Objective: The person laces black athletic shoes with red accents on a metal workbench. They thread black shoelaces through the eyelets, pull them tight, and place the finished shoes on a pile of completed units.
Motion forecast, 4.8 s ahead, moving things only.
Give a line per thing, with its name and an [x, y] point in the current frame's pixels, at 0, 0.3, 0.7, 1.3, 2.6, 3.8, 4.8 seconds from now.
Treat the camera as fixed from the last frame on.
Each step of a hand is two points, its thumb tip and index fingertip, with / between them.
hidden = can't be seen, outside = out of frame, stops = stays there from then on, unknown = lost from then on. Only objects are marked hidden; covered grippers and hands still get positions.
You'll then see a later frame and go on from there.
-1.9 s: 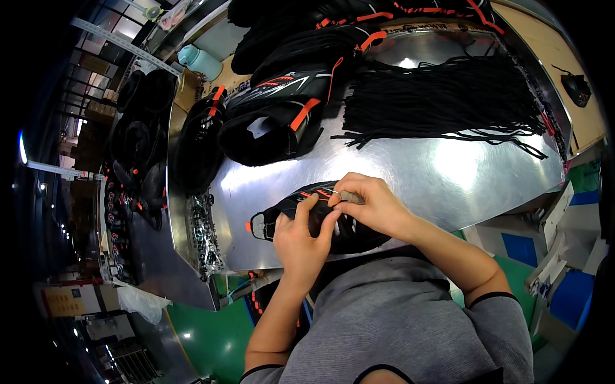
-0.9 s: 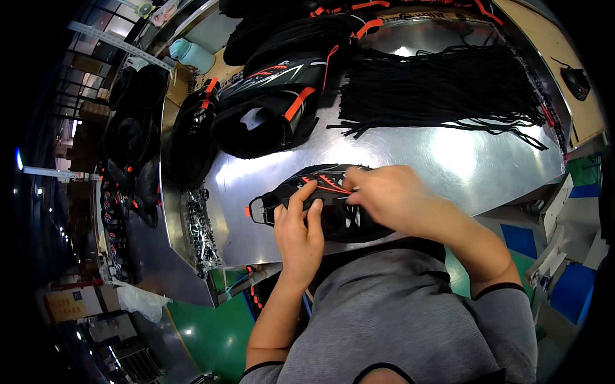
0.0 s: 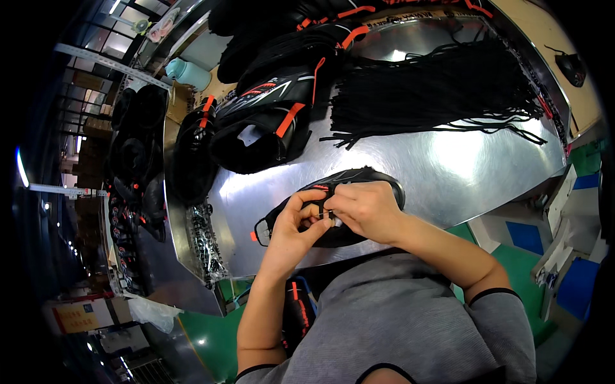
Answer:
black shoe upper with red accents: [332, 204] [337, 201] [335, 200] [331, 198] [333, 204] [312, 229] hidden
black shoelace: [332, 217] [331, 239] [349, 214] [346, 196] [350, 200] [335, 225] hidden
small lacing hook tool: [332, 213] [357, 295] [374, 238] [365, 204] [377, 172] [349, 192] [388, 103]
left hand: [325, 219]/[321, 195] [301, 187]/[306, 181] [314, 205]/[307, 184] [327, 225]/[320, 217] [333, 234]/[333, 224] [293, 269]/[295, 251] [233, 152]/[228, 148]
right hand: [335, 213]/[333, 209] [339, 283]/[330, 283] [353, 243]/[347, 227] [341, 212]/[340, 214] [379, 179]/[377, 178] [338, 196]/[340, 186] [380, 103]/[381, 100]

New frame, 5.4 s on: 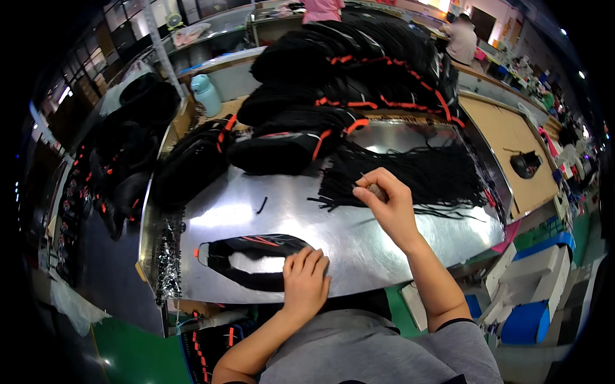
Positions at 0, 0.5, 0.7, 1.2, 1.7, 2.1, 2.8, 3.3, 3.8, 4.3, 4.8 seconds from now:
black shoe upper with red accents: [258, 261] [261, 260] [261, 270] [279, 250] [281, 258] [278, 256] [275, 257] [279, 263] [278, 262] [278, 272] [295, 254]
small lacing hook tool: [376, 191] [304, 257] [305, 255] [320, 268] [313, 264] [311, 260] [326, 260] [319, 263] [313, 263] [333, 246] [350, 232]
left hand: [328, 280]/[327, 261] [247, 259]/[247, 262] [261, 247]/[274, 269] [287, 256]/[292, 257] [293, 263]/[295, 262] [291, 261]/[294, 259] [286, 260]/[293, 259] [295, 266]/[296, 260] [296, 264]/[299, 262] [301, 271]/[301, 265] [311, 260]/[317, 264]
right hand: [359, 195]/[361, 190] [291, 259]/[290, 260] [290, 257]/[291, 259] [304, 271]/[308, 271] [316, 265]/[315, 256] [311, 265]/[311, 254] [306, 265]/[308, 256] [302, 269]/[314, 251] [315, 266]/[318, 257] [311, 273]/[307, 253] [330, 244]/[338, 232]

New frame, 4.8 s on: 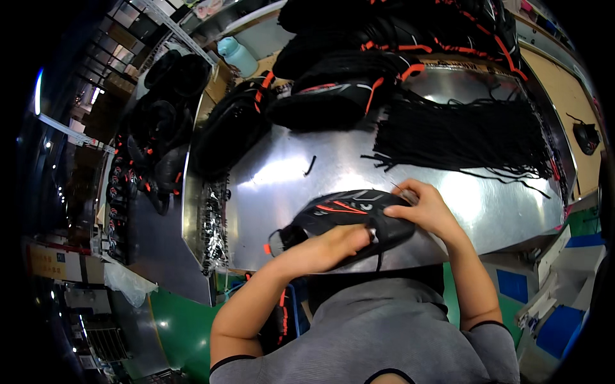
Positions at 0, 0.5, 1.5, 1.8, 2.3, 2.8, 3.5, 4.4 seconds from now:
black shoe upper with red accents: [346, 221] [356, 222] [365, 208] [350, 207] [352, 200] [320, 157] [337, 221] [343, 215]
black shoelace: [380, 259] [385, 262] [395, 251] [390, 254] [379, 261] [380, 240] [414, 241] [394, 187]
small lacing hook tool: [408, 196] [417, 199] [421, 190] [409, 166] [391, 239] [428, 295] [397, 188] [388, 234]
left hand: [362, 233]/[369, 234] [309, 176]/[303, 174] [267, 281]/[265, 277] [276, 290]/[273, 284] [352, 232]/[348, 223] [322, 199]/[314, 190] [373, 231]/[361, 225] [373, 224]/[365, 219]
right hand: [386, 211]/[395, 195] [399, 208]/[406, 197] [405, 195]/[409, 190] [394, 171]/[398, 169] [374, 243]/[377, 247] [411, 301]/[410, 293] [386, 193]/[384, 174] [388, 236]/[394, 227]

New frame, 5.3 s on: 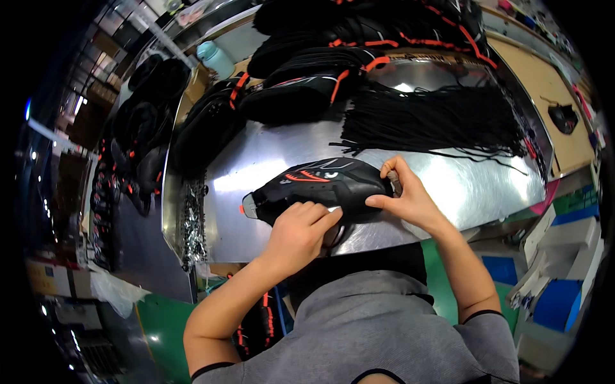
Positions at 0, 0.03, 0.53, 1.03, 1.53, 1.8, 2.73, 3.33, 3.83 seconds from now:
black shoe upper with red accents: [322, 190] [322, 189] [325, 200] [327, 209] [325, 200] [339, 203] [332, 191] [326, 203] [327, 207]
black shoelace: [342, 235] [341, 235] [346, 241] [339, 243] [317, 211] [315, 206] [370, 222] [412, 211] [373, 228]
small lacing hook tool: [394, 180] [392, 179] [390, 190] [384, 205] [383, 202] [414, 193] [383, 189] [368, 207] [366, 201]
left hand: [325, 226]/[332, 215] [328, 221]/[333, 211] [343, 219]/[342, 222] [334, 203]/[336, 202] [287, 193]/[288, 192] [166, 179]/[165, 179] [338, 190]/[334, 185] [337, 197]/[340, 213] [347, 207]/[343, 207]
right hand: [367, 195]/[384, 175] [365, 194]/[384, 175] [365, 201]/[379, 188] [361, 209]/[373, 208] [359, 209]/[374, 199] [384, 202]/[396, 191] [358, 189]/[355, 184] [355, 211]/[363, 185] [366, 204]/[373, 196]

